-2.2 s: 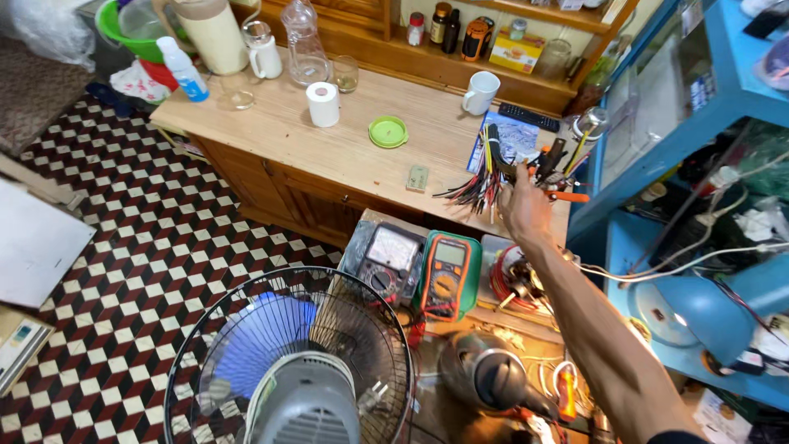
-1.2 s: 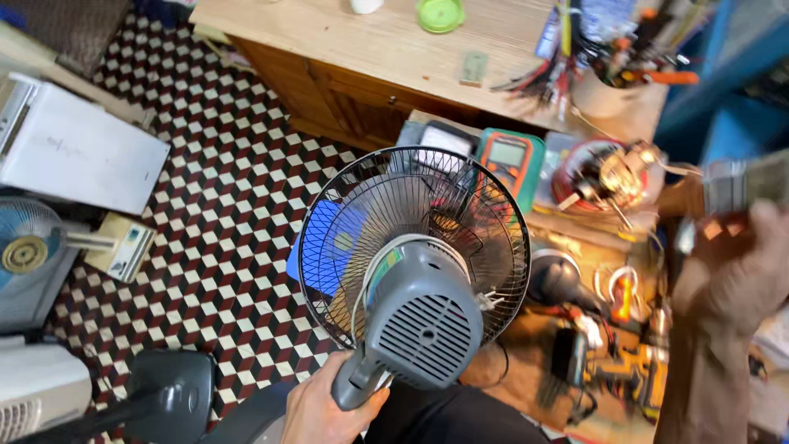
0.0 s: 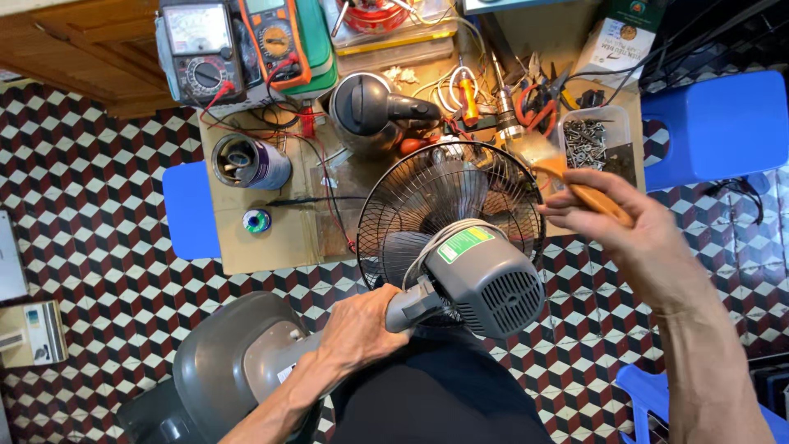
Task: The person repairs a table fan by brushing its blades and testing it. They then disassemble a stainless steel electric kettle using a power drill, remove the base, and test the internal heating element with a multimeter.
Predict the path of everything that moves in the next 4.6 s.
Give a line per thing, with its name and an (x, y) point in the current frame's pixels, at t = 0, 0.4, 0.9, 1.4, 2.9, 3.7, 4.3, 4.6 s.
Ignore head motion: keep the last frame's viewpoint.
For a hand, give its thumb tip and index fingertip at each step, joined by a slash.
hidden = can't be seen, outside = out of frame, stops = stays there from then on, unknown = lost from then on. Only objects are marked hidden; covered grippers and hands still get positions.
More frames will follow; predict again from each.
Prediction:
grey table fan: (450, 271) (470, 267) (482, 271) (503, 258) (531, 234) (518, 244) (525, 251) (532, 250)
paintbrush with orange handle: (565, 173) (531, 211) (560, 171) (630, 188) (671, 192) (688, 281) (610, 318) (593, 333)
left hand: (407, 329)/(402, 299) (414, 317)/(412, 285) (424, 307)/(424, 276) (438, 289)/(442, 255) (460, 264)/(462, 230) (447, 270)/(457, 236) (465, 267)/(462, 239) (466, 267)/(464, 236)
right hand: (574, 215)/(572, 180) (536, 221)/(532, 206) (549, 188)/(549, 170) (641, 186)/(650, 190) (680, 205)/(682, 194) (668, 287)/(669, 286) (614, 321)/(615, 318) (566, 339)/(577, 333)

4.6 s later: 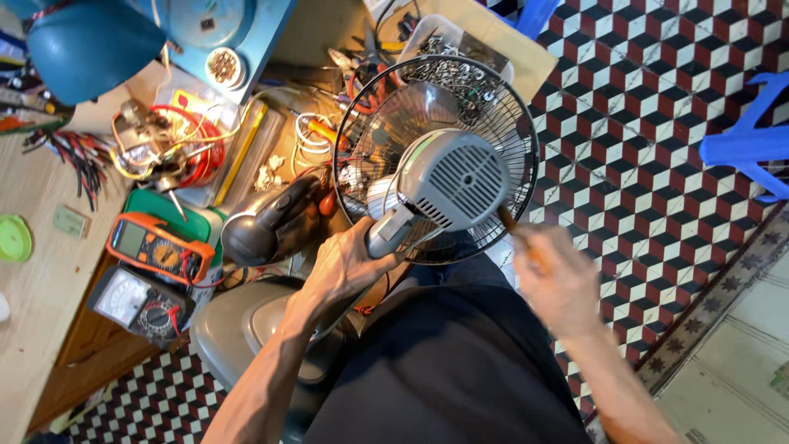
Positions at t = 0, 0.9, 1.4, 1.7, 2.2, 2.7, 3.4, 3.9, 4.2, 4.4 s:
grey table fan: (434, 191) (416, 197) (409, 190) (414, 191) (423, 188) (420, 192) (433, 191) (426, 192) (396, 185) (385, 187)
paintbrush with orange handle: (514, 229) (376, 211) (336, 207) (349, 197) (335, 145) (352, 205) (425, 106) (373, 67) (91, 176) (85, 207)
left hand: (394, 261)/(377, 234) (415, 262)/(385, 240) (415, 258)/(387, 239) (415, 257)/(386, 239) (414, 254)/(385, 237) (411, 256)/(383, 238) (407, 261)/(382, 237) (422, 262)/(388, 239) (400, 251)/(397, 253) (401, 255)/(395, 255)
right hand: (515, 242)/(517, 231) (391, 212)/(376, 204) (357, 215)/(341, 207) (366, 190)/(358, 180) (357, 169)/(337, 169) (382, 201)/(347, 207) (460, 93)/(453, 84) (399, 66)/(388, 51) (109, 186)/(102, 176) (58, 194)/(50, 190)

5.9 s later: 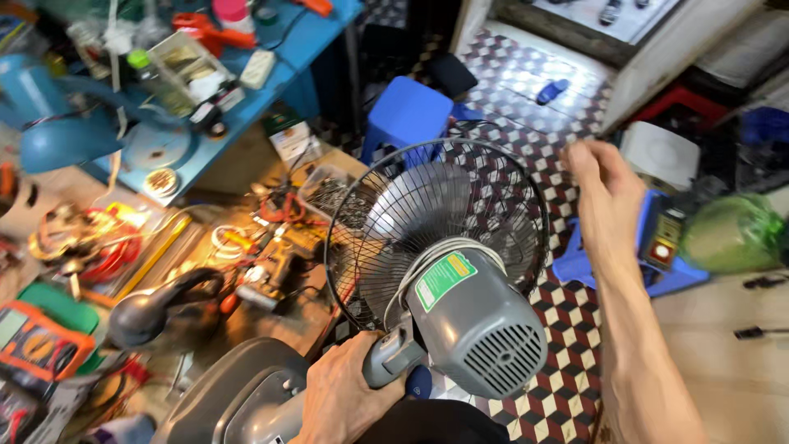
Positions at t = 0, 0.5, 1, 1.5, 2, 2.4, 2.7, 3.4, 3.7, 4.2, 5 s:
grey table fan: (441, 290) (530, 334) (582, 344) (547, 350) (525, 366) (555, 348) (544, 351) (551, 359) (594, 359) (632, 354) (636, 343)
left hand: (402, 377)/(385, 337) (481, 394)/(470, 354) (518, 386)/(514, 347) (496, 389)/(493, 355) (479, 400)/(477, 369) (499, 394)/(493, 352) (486, 387)/(483, 348) (445, 370)/(435, 332) (399, 388)/(383, 360) (474, 408)/(457, 386) (568, 296)/(564, 307)
right hand: (563, 150)/(550, 152) (603, 310)/(594, 317) (745, 378)/(677, 355) outside/(775, 354) (581, 381)/(592, 380) (623, 363)/(633, 359) (600, 350)/(606, 352) (583, 377)/(586, 384) (622, 365)/(632, 368) (651, 370)/(653, 376) (661, 305)/(663, 288)

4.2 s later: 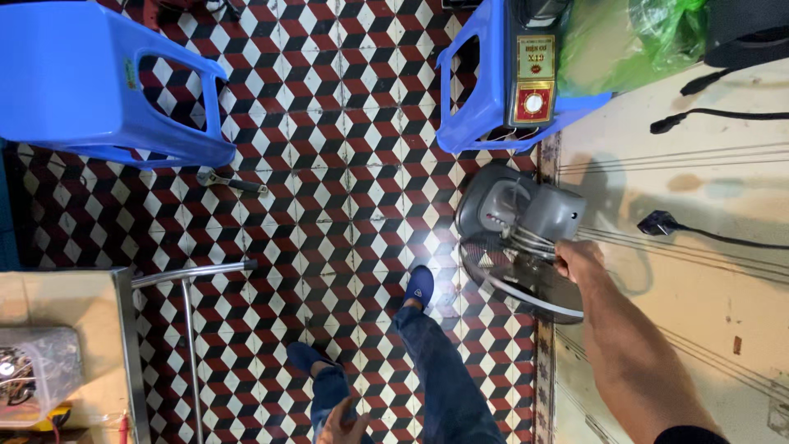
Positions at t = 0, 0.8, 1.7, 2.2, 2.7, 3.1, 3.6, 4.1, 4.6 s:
left hand: (370, 407)/(349, 385) (387, 282)/(403, 275) (246, 193)/(303, 184) (123, 215)/(163, 229) outside outside outside outside outside
right hand: (554, 246)/(556, 255) (493, 284)/(499, 230) (264, 224)/(263, 167) (277, 145)/(306, 162) (83, 399)/(140, 377) outside outside outside outside

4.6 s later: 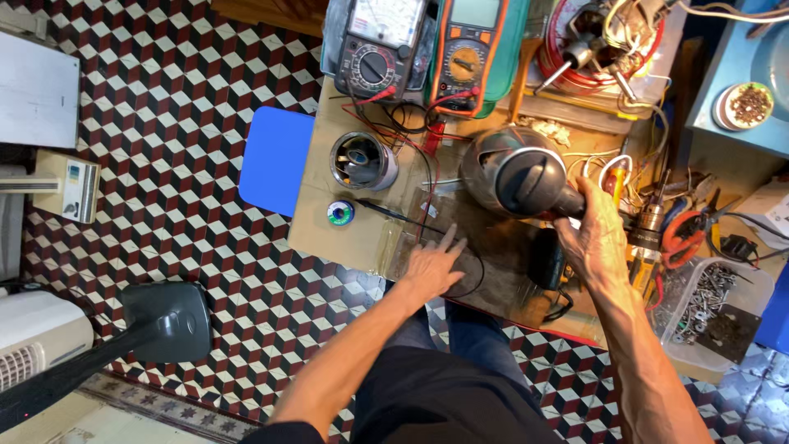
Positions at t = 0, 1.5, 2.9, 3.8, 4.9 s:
stainless steel electric kettle: (518, 173) (662, 286) (480, 237) (448, 257) (440, 238)
black test probe with lead: (382, 211) (359, 210) (333, 177) stops
red test lead with clip: hidden (425, 286) (315, 244) stops
left hand: (459, 281)/(463, 243) (416, 267)/(424, 258) (459, 242)/(437, 206) (402, 290)/(389, 264) (449, 262)/(401, 235)
right hand: (559, 216)/(581, 177) (707, 352)/(715, 347) (506, 240)/(501, 247) (517, 236)/(509, 231) (484, 275)/(482, 249)

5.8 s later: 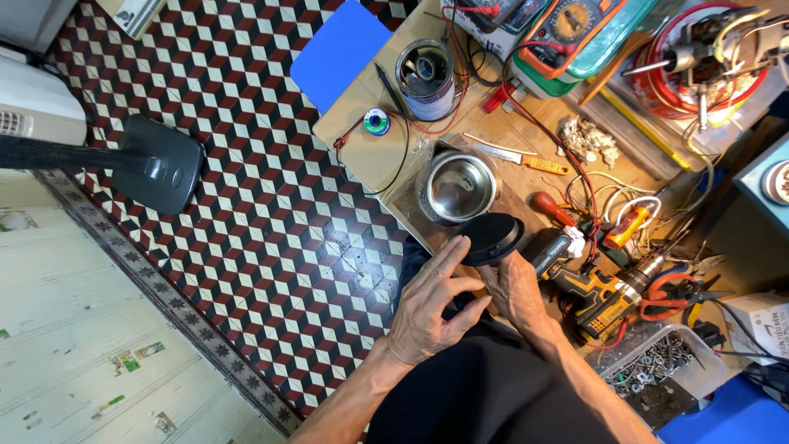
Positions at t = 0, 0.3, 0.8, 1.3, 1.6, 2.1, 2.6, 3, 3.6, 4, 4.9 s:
stainless steel electric kettle: (466, 200) (469, 205) (466, 211) (467, 208) (466, 195) (466, 194) (465, 188) (463, 188) (470, 185) (506, 206) (537, 186)
left hand: (486, 300)/(477, 279) (478, 304)/(450, 272) (476, 289)/(460, 253) (477, 289)/(472, 260) (442, 192)/(423, 162) (461, 170)/(448, 149) (437, 163)/(428, 156) (486, 251)/(479, 237) (454, 220)/(471, 215) (470, 252)/(472, 229) (475, 141)/(497, 157)
right hand: (481, 264)/(487, 250) (482, 278)/(485, 270) (475, 294)/(479, 278) (477, 285)/(483, 268) (471, 270)/(482, 254) (467, 265)/(484, 252) (468, 262)/(480, 249) (475, 263)/(486, 251) (470, 247)/(487, 220) (475, 186)/(493, 173) (573, 218)/(593, 205)

